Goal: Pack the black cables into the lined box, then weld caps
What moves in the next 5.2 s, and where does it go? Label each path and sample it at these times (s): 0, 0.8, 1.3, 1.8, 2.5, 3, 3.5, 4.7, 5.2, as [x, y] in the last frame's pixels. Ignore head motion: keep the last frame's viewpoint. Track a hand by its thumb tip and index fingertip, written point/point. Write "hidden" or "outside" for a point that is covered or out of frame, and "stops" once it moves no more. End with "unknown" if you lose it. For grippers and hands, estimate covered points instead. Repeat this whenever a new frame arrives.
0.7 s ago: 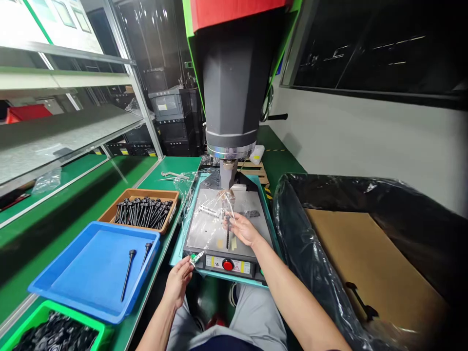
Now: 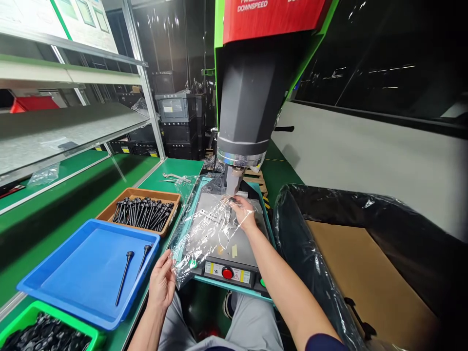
left hand: [173, 261]/[169, 251] [176, 261]/[173, 253] [183, 270]/[179, 263] [182, 271]/[179, 265] [187, 267]/[177, 254] [191, 262]/[182, 249] [188, 263]/[176, 248] [175, 273]/[174, 261] [178, 267]/[178, 254]
right hand: [231, 202]/[231, 197] [238, 205]/[237, 201] [266, 221]/[250, 221] [248, 226]/[251, 223] [266, 277]/[279, 265] [266, 280]/[279, 265] [266, 280]/[279, 265] [236, 232]/[239, 230] [232, 202]/[235, 199]

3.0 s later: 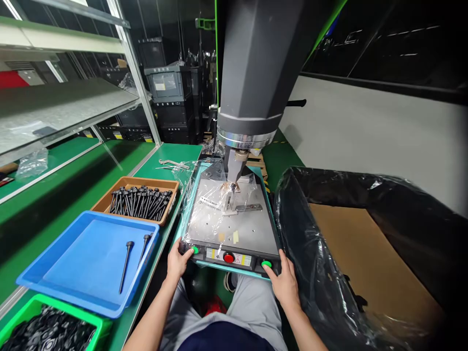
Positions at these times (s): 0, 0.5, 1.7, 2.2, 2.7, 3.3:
black cable rod with cap: [229, 198] [229, 198] hidden hidden hidden [245, 265]
left hand: [192, 249]/[183, 237] [189, 250]/[176, 235] [176, 262]/[175, 250] [179, 257]/[178, 243] [183, 252]/[183, 241] [187, 277]/[189, 272]
right hand: [267, 263]/[280, 248] [267, 263]/[280, 248] [238, 219]/[240, 216] [233, 189]/[236, 184] [240, 192]/[241, 191] [252, 242]/[247, 240]

